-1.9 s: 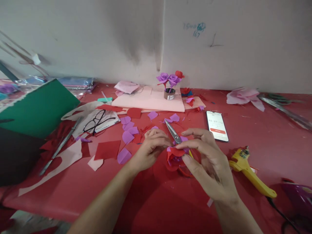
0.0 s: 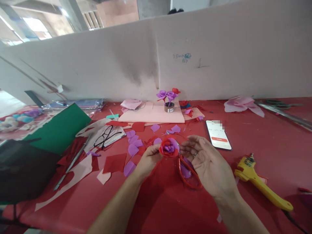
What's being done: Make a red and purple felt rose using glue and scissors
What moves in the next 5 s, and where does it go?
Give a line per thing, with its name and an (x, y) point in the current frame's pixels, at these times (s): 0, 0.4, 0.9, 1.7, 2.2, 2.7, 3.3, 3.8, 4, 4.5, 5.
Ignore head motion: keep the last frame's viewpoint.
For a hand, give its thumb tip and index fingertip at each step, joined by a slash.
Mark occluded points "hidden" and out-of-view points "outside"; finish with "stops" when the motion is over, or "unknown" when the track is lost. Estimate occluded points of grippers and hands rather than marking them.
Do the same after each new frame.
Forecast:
red and purple felt rose: (169, 148) (171, 148) (175, 151) (171, 145) (164, 142) (150, 136) (161, 138) (137, 130) (127, 125) (135, 122) (125, 129)
left hand: (169, 152)/(170, 151) (171, 154)/(172, 155) (172, 157)/(171, 161) (166, 149)/(167, 146) (166, 147)/(166, 142) (162, 144)/(162, 145) (168, 148)/(167, 150) (146, 137)/(143, 141) (136, 133)/(133, 137) (138, 133)/(135, 134) (140, 136)/(137, 137)
right hand: (199, 137)/(191, 138) (193, 140)/(190, 141) (190, 140)/(182, 142) (190, 139)/(181, 145) (173, 153)/(176, 138) (173, 151)/(171, 149) (170, 151)/(170, 148) (176, 151)/(173, 155) (176, 148)/(176, 154) (174, 175)/(170, 170) (150, 187)/(149, 191)

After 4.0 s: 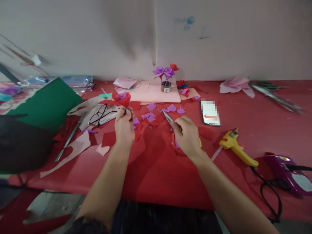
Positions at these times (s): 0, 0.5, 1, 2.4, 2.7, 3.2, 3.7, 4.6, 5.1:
red and purple felt rose: (121, 99) (130, 96) (119, 104) (132, 117) (134, 118) (120, 114) (118, 115) (144, 116) (135, 113)
scissors with red and yellow handles: (172, 123) (172, 123) (172, 123) (175, 128) (175, 128) (176, 118) (166, 119) (176, 113) (195, 105)
left hand: (132, 108)/(129, 112) (133, 108)/(131, 108) (136, 111)/(133, 112) (145, 114)/(144, 116) (150, 115)/(152, 115) (143, 111)/(139, 113) (140, 110)/(137, 113) (166, 128)/(162, 127) (157, 119)/(151, 123)
right hand: (171, 121)/(170, 127) (167, 146)/(164, 142) (146, 155)/(145, 158) (179, 137)/(177, 132) (179, 136)/(177, 131) (174, 129)/(176, 116) (166, 127)/(164, 124) (168, 126)/(174, 119) (184, 113)/(187, 113)

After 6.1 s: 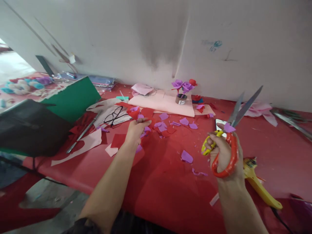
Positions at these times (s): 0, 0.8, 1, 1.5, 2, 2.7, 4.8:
red and purple felt rose: (134, 112) (141, 113) (151, 122) (152, 123) (159, 122) (181, 125) (160, 104)
scissors with red and yellow handles: (229, 128) (217, 129) (216, 129) (218, 129) (213, 132) (208, 132) hidden
small red felt petal: hidden hidden hidden (149, 132) (171, 133) (190, 136) (179, 108)
left hand: (154, 122)/(148, 122) (148, 128)/(147, 125) (149, 136)/(150, 134) (149, 136)/(150, 135) (177, 130)/(172, 129) (197, 140)/(189, 139) (181, 107)/(175, 113)
right hand: (210, 135)/(217, 128) (200, 136)/(207, 129) (199, 136)/(206, 131) (200, 136)/(206, 130) (189, 140)/(196, 131) (194, 141)/(196, 131) unknown

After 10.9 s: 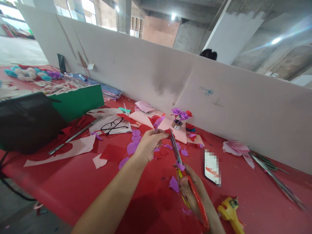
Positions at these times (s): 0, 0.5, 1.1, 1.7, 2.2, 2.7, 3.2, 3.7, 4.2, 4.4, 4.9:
red and purple felt rose: (157, 121) (159, 122) (159, 124) (159, 153) (160, 151) (151, 137) (153, 143) (153, 143) (153, 143) (156, 145) (168, 155)
small red felt petal: (168, 133) (169, 135) (169, 137) (172, 163) (183, 162) (178, 164) (173, 166) (170, 167) (170, 168) (183, 163) (190, 161)
left hand: (170, 134)/(165, 137) (171, 137)/(165, 139) (173, 140)/(169, 141) (172, 164)/(166, 162) (164, 163)/(162, 162) (151, 142)/(152, 144) (172, 164)/(171, 165) (171, 164)/(169, 166) (172, 163)/(169, 166) (165, 165)/(163, 168) (162, 157)/(161, 162)

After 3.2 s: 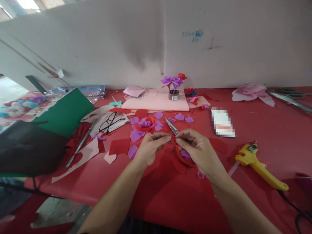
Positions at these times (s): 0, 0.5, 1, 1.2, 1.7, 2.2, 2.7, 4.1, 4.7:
red and purple felt rose: (146, 124) (147, 124) (147, 124) (153, 125) (169, 129) (173, 134) (177, 134) (177, 140) (178, 144)
small red felt petal: (174, 138) (172, 140) (172, 141) (183, 132) (191, 126) (194, 127) (190, 130) (186, 133) (185, 134)
left hand: (171, 137)/(172, 138) (171, 137)/(171, 139) (172, 136)/(171, 140) (168, 140)/(168, 143) (163, 134)/(164, 139) (169, 137)/(171, 138) (170, 138)/(172, 139) (170, 137)/(173, 137) (171, 138)/(175, 141)
right hand: (176, 140)/(176, 138) (175, 140)/(175, 140) (175, 140)/(174, 139) (185, 132)/(185, 131) (190, 127)/(193, 124) (196, 128)/(198, 124) (194, 128)/(194, 127) (188, 131)/(187, 133) (189, 133)/(188, 134)

